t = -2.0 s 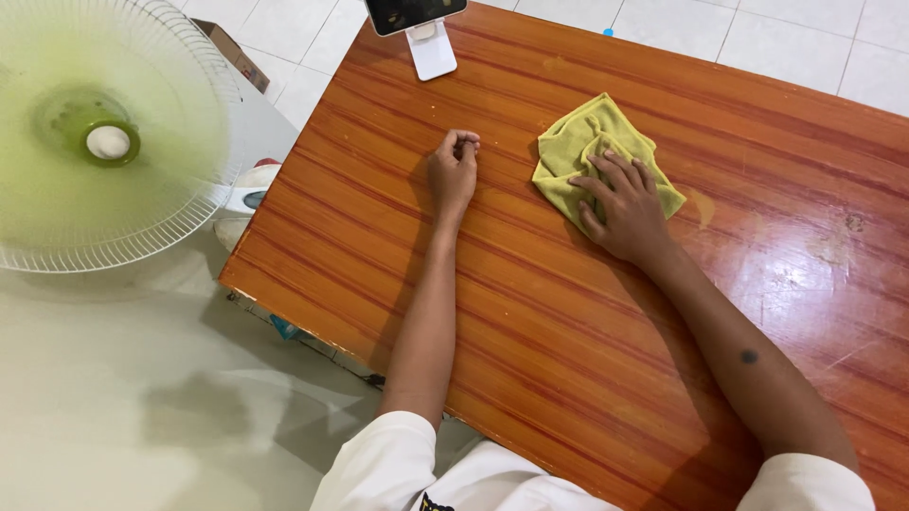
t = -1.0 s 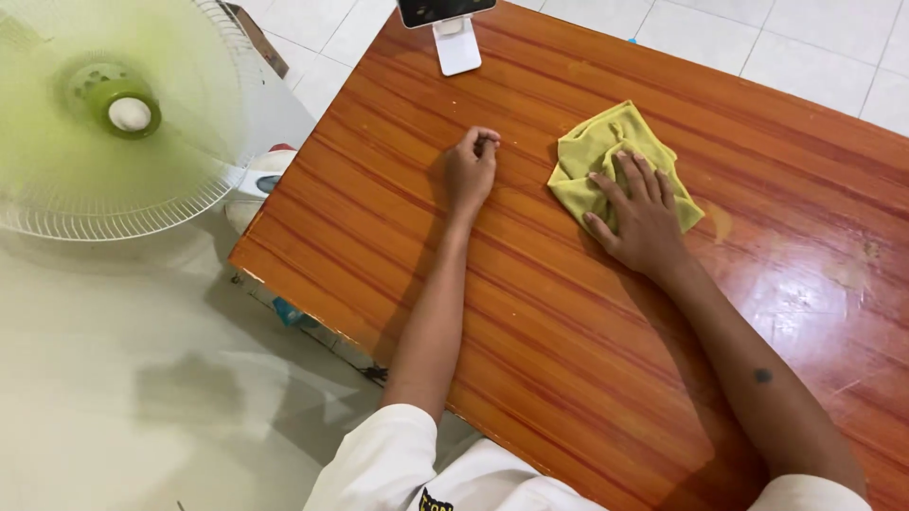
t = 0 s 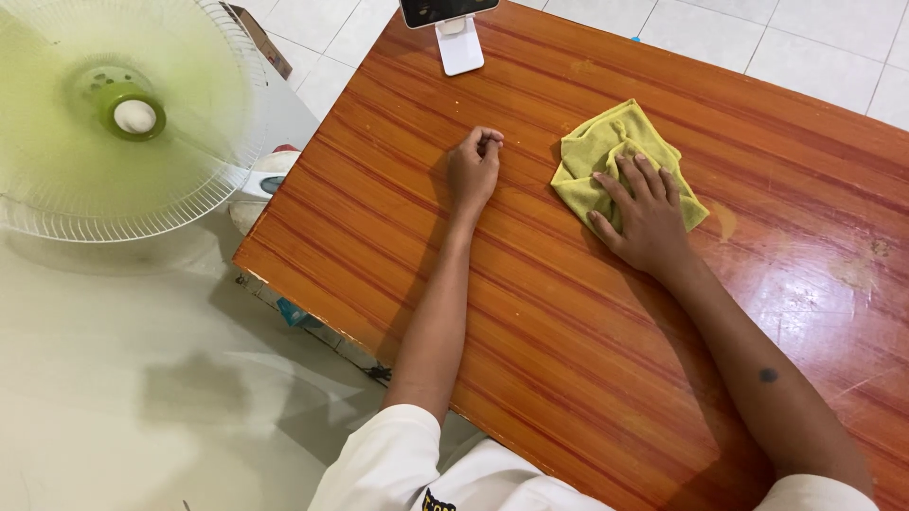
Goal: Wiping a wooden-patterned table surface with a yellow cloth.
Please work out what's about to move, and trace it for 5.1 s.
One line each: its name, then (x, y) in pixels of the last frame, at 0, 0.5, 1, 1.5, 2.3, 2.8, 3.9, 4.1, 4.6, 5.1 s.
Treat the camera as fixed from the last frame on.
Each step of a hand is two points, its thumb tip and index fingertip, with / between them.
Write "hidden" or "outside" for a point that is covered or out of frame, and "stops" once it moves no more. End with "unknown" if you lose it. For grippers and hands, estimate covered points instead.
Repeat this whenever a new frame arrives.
yellow cloth: (628, 173) (625, 177) (644, 196) (537, 320) (607, 238) (633, 227) (558, 281) (616, 238) (574, 263) (547, 290)
right hand: (592, 214)/(598, 175) (587, 218)/(593, 179) (609, 236)/(618, 189) (532, 378)/(509, 335) (579, 287)/(578, 245) (596, 270)/(604, 230) (547, 335)/(532, 296) (581, 284)/(586, 246) (556, 321)/(547, 277) (539, 339)/(523, 298)

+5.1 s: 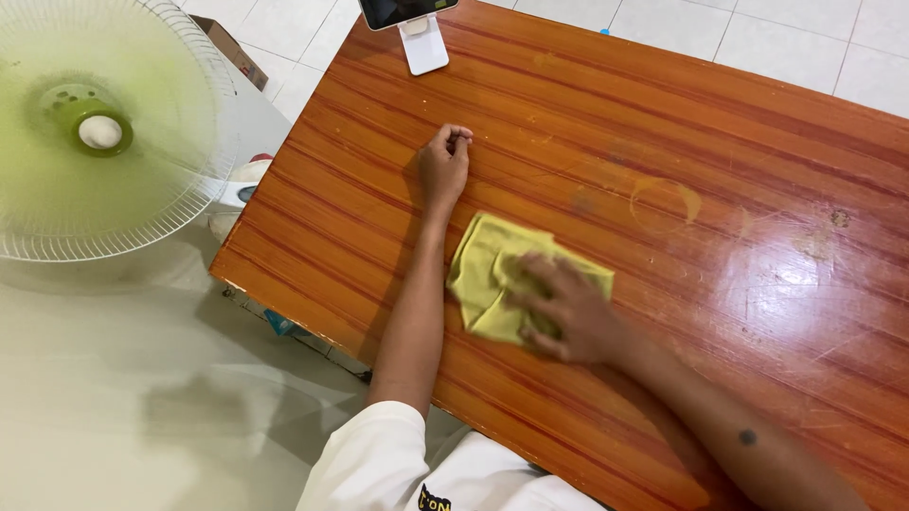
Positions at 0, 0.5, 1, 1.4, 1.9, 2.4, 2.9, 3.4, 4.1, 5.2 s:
yellow cloth: (524, 281) (573, 232) (574, 231) (546, 252) (547, 253) (564, 242) (605, 218) (664, 198) (703, 187) (713, 219)
left hand: (462, 133)/(469, 137) (464, 133)/(470, 135) (463, 131)/(470, 135) (458, 136)/(467, 131) (457, 132)/(471, 123) (460, 138)/(478, 132) (474, 128)/(492, 122) (459, 133)/(470, 129) (460, 139)/(475, 135) (463, 137)/(477, 133)
right hand: (519, 330)/(501, 290) (547, 282)/(549, 244) (549, 281)/(550, 243) (540, 306)/(529, 274) (542, 305)/(530, 273) (551, 292)/(545, 260) (579, 267)/(590, 222) (626, 237)/(662, 172) (676, 195)/(755, 130) (667, 218)/(710, 168)

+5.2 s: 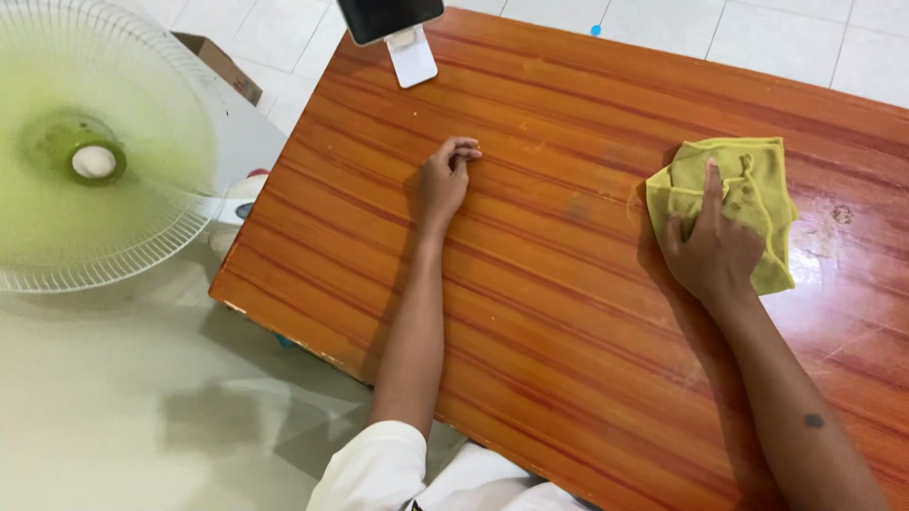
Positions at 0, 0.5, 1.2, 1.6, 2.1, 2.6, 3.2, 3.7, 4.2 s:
yellow cloth: (724, 212) (708, 188) (771, 198) (654, 238) (714, 211) (659, 225) (718, 202) (635, 239) (658, 223)
right hand: (676, 214)/(717, 161) (754, 148)/(798, 92) (757, 221)/(759, 201) (640, 270)/(633, 241) (689, 230)/(694, 207) (643, 262)/(638, 240) (700, 220)/(706, 206) (614, 273)/(610, 239) (636, 252)/(635, 222)

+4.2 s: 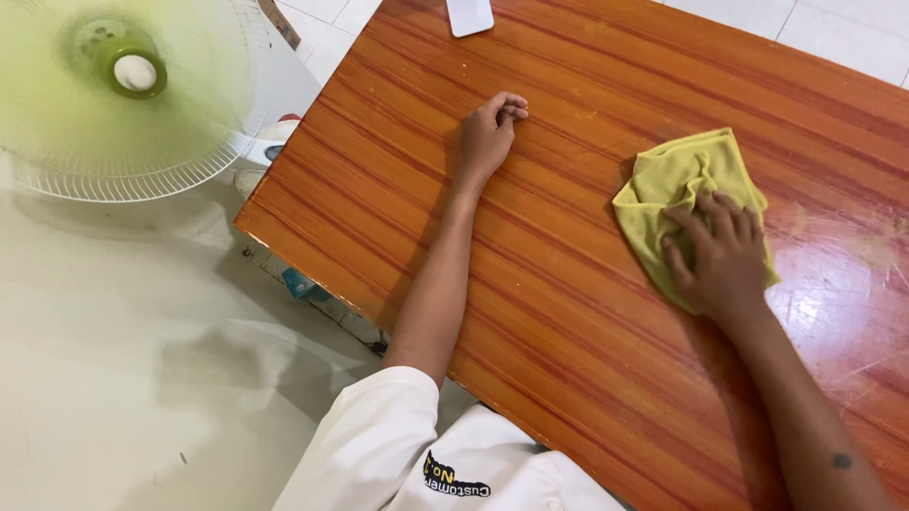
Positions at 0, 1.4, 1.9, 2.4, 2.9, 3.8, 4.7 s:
yellow cloth: (693, 216) (756, 197) (627, 225) (683, 199) (679, 199) (787, 283) outside
left hand: (509, 112)/(525, 107) (510, 102)/(526, 101) (508, 102)/(522, 102) (508, 99)/(520, 99) (505, 101)/(521, 101) (514, 99)/(533, 99) (568, 126)/(581, 129)
right hand: (665, 241)/(669, 211) (693, 228)/(724, 187) (602, 291)/(594, 242) (642, 246)/(651, 205) (639, 248)/(646, 208) (731, 334)/(743, 282) (852, 324)/(899, 309)

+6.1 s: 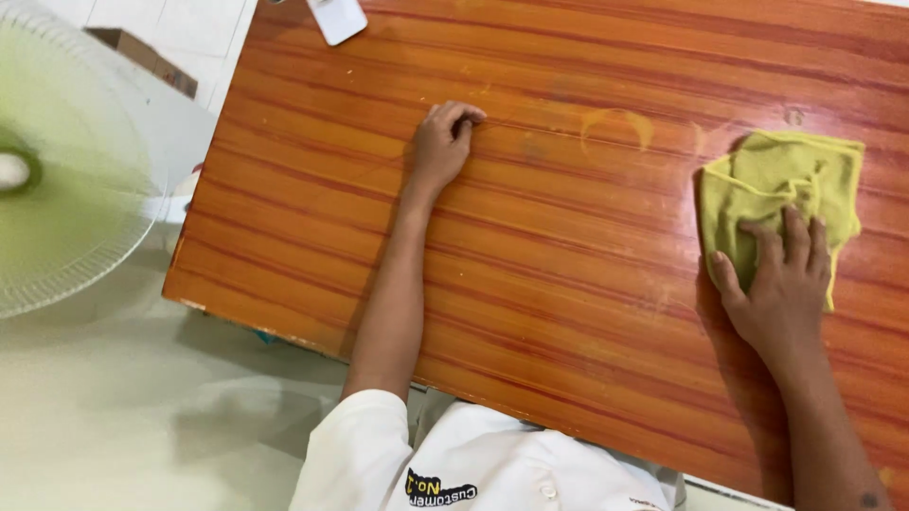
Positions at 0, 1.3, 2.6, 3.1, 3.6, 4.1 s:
yellow cloth: (778, 213) (748, 194) (691, 265) (743, 234) (885, 212) (747, 229)
right hand: (716, 258)/(749, 224) (709, 263)/(725, 217) (657, 292)/(665, 262) (702, 255)/(716, 230) (821, 219)/(859, 197) (702, 260)/(719, 229)

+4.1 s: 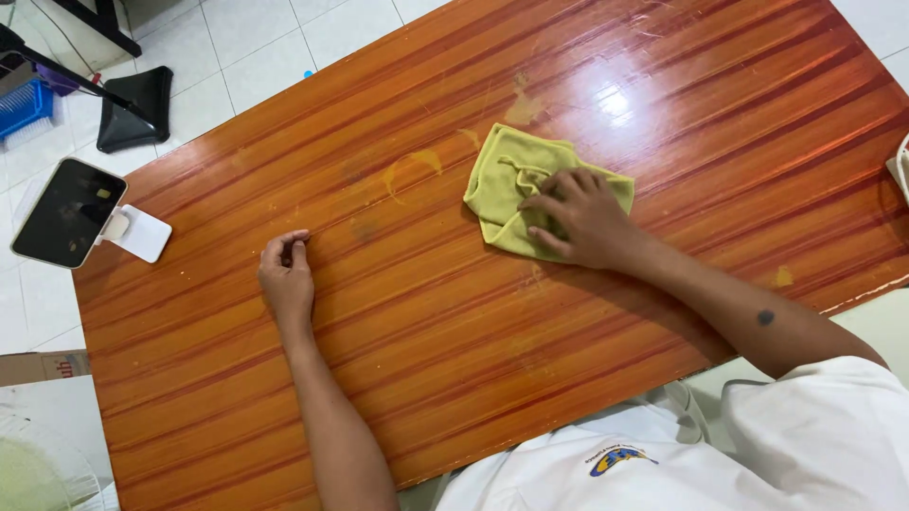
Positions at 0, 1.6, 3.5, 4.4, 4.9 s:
yellow cloth: (543, 193) (251, 257) (224, 302) (247, 302) (437, 271)
left hand: (298, 241)/(308, 234) (286, 241)/(269, 228) (245, 274)/(208, 269) (271, 268)/(234, 260) (474, 285)/(467, 244)

